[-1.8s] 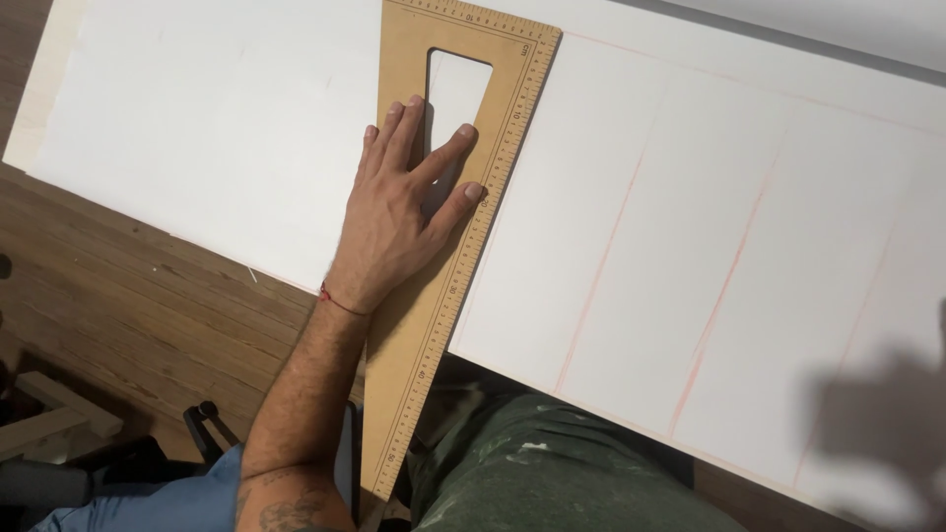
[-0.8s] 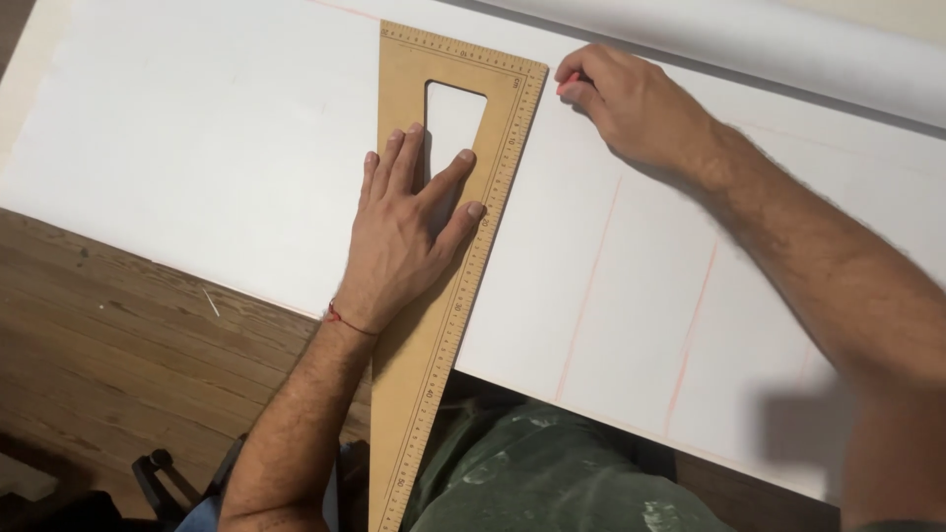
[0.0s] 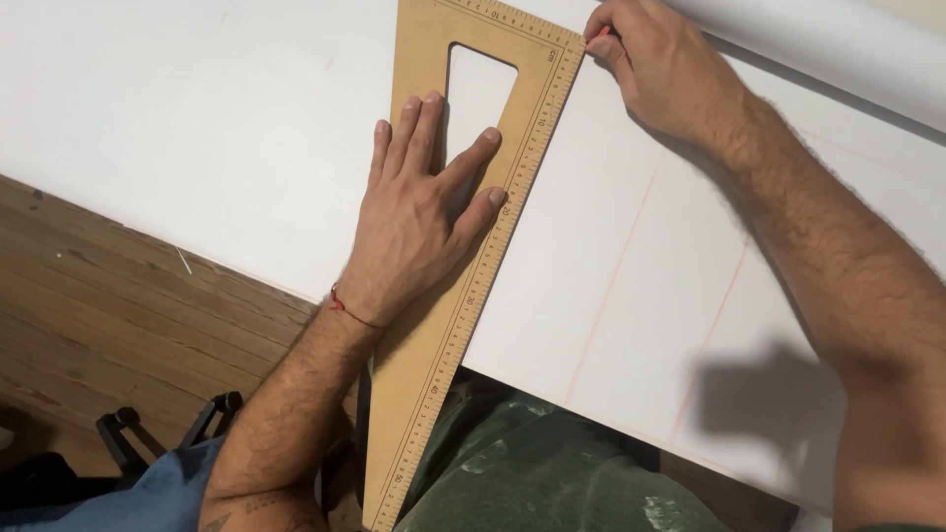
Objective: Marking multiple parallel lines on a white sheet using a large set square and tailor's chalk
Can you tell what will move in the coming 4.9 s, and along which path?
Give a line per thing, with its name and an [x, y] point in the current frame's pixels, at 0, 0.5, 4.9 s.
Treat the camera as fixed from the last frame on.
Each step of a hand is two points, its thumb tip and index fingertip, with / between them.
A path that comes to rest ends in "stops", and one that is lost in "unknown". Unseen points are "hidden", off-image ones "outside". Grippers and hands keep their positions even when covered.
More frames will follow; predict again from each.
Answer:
pink tailor's chalk: [597, 38] [512, 252] [910, 237]
left hand: [500, 193]/[493, 130] [501, 192]/[495, 128] [523, 197]/[481, 107]
right hand: [592, 35]/[596, 44] [506, 256]/[513, 256] [877, 262]/[893, 239]

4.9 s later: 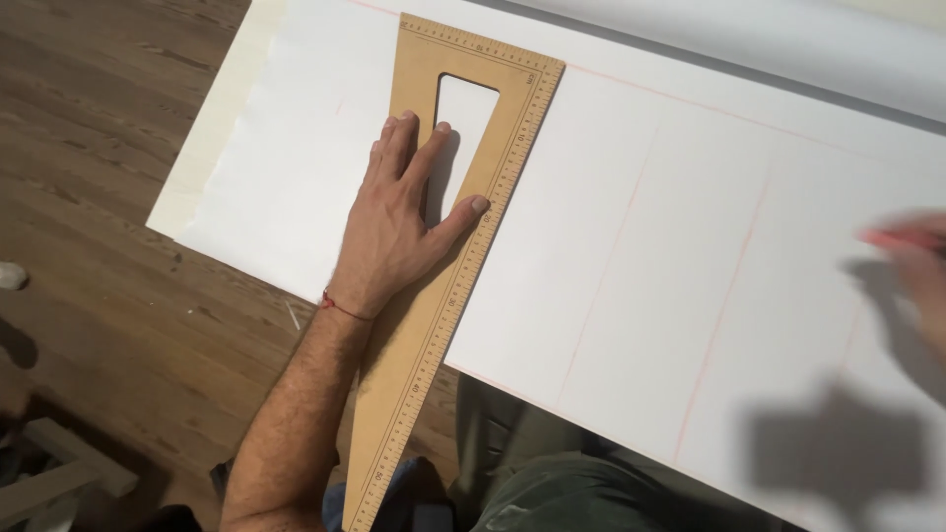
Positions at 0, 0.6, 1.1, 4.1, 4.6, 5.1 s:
large wooden set square: [436, 250] [428, 252] [428, 256] [473, 255] [474, 265] [466, 262]
pink tailor's chalk: [884, 239] [570, 60] [548, 118] hidden hidden [835, 186]
left hand: [482, 202]/[448, 129] [474, 201]/[441, 132] [472, 205]/[439, 131] [503, 304]/[461, 180] [503, 314]/[461, 188] [497, 311]/[454, 183]
right hand: [854, 266]/[868, 242] [565, 63]/[568, 64] [541, 116]/[551, 120] unknown

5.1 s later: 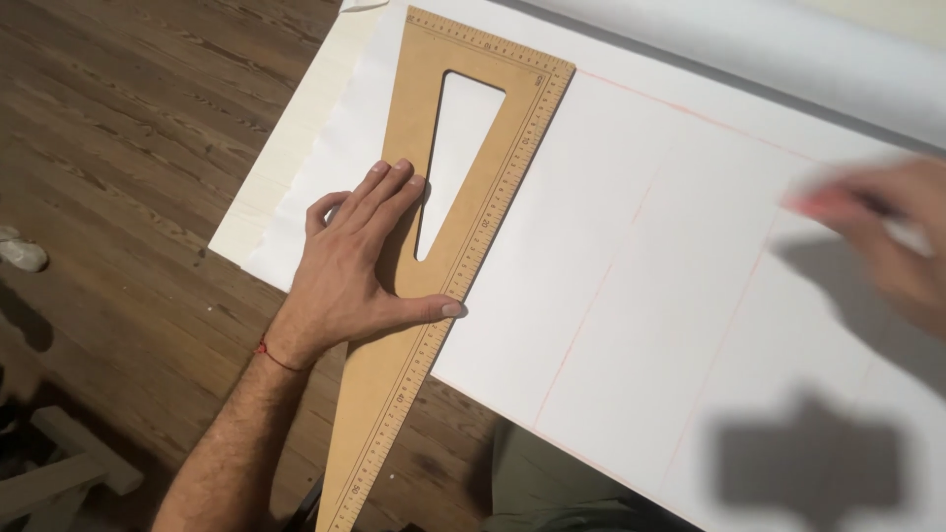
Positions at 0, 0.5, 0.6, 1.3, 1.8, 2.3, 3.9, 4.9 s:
pink tailor's chalk: [816, 204] [577, 58] [576, 60] [457, 323] outside outside hidden [812, 242]
left hand: [457, 317]/[419, 180] [452, 308]/[413, 171] [451, 308]/[412, 172] [435, 272]/[416, 184] [432, 284]/[412, 192] [453, 284]/[416, 196] [467, 325]/[421, 190] [458, 300]/[416, 180]
right hand: [770, 181]/[755, 170] [578, 56]/[581, 58] [576, 57]/[582, 59] [453, 329]/[452, 320] outside outside unknown

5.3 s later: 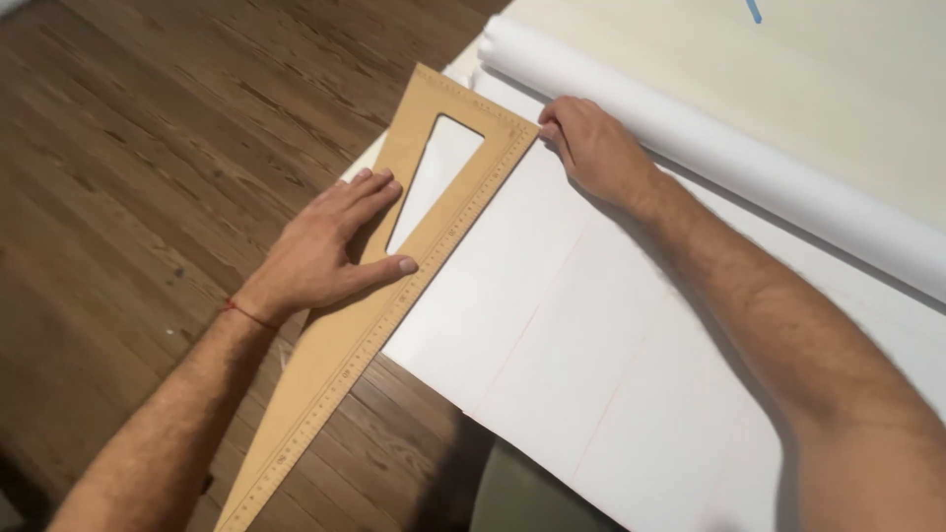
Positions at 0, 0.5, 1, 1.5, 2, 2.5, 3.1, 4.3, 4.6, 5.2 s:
large wooden set square: [398, 257] [397, 259] [394, 260] [366, 263] [408, 262] [399, 255] [407, 254] [411, 259] [413, 275] [411, 234]
pink tailor's chalk: [544, 126] [503, 188] outside [708, 448] [711, 438] [703, 442] [704, 449] [587, 149] [566, 134] [556, 127]
left hand: [411, 264]/[401, 182] [412, 271]/[395, 189] [410, 273]/[393, 191] [381, 274]/[354, 195] [425, 291]/[396, 203] [340, 445]/[297, 341] [336, 439]/[302, 330] [355, 438]/[291, 326] [394, 250]/[375, 165] [465, 235]/[467, 179]
right hand: [542, 125]/[548, 129] [494, 191]/[507, 188] outside/[315, 526] [721, 470]/[705, 442] [725, 447]/[710, 434] [717, 453]/[701, 440] [719, 461]/[701, 445] [598, 140]/[594, 138] [572, 129]/[571, 129] [562, 129]/[561, 126]

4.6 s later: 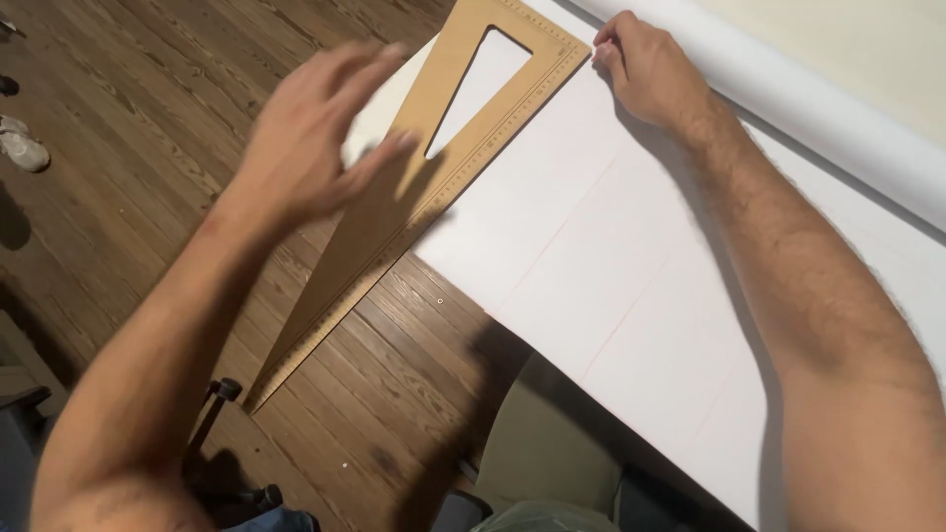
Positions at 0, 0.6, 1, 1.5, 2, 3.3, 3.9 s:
large wooden set square: [430, 163] [431, 139] [431, 137] [420, 159] [419, 164] [424, 161] [422, 157]
pink tailor's chalk: [599, 50] [589, 44] [581, 49] [580, 46] [576, 48] [582, 48] [576, 54]
left hand: [413, 131]/[400, 43] [485, 141]/[492, 87] [483, 139]/[491, 93] [407, 266]/[313, 214] [316, 319]/[309, 271] [465, 167]/[450, 85] [462, 149]/[449, 92]
right hand: [606, 44]/[604, 45] [596, 46]/[594, 43] [586, 48]/[588, 53] [583, 45]/[588, 46] [579, 48]/[584, 48] [593, 40]/[588, 45] [580, 47]/[583, 52]

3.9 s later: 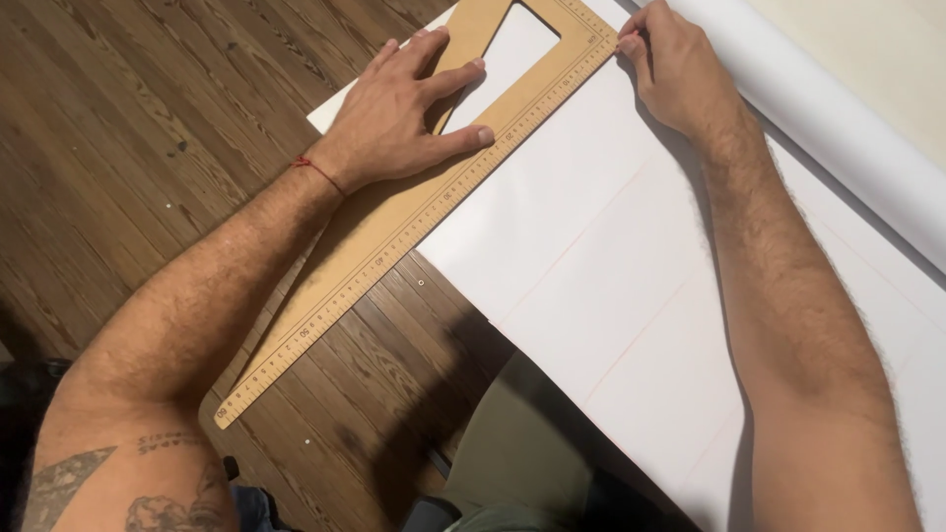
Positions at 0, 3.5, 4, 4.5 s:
large wooden set square: [442, 139] hidden hidden [576, 380]

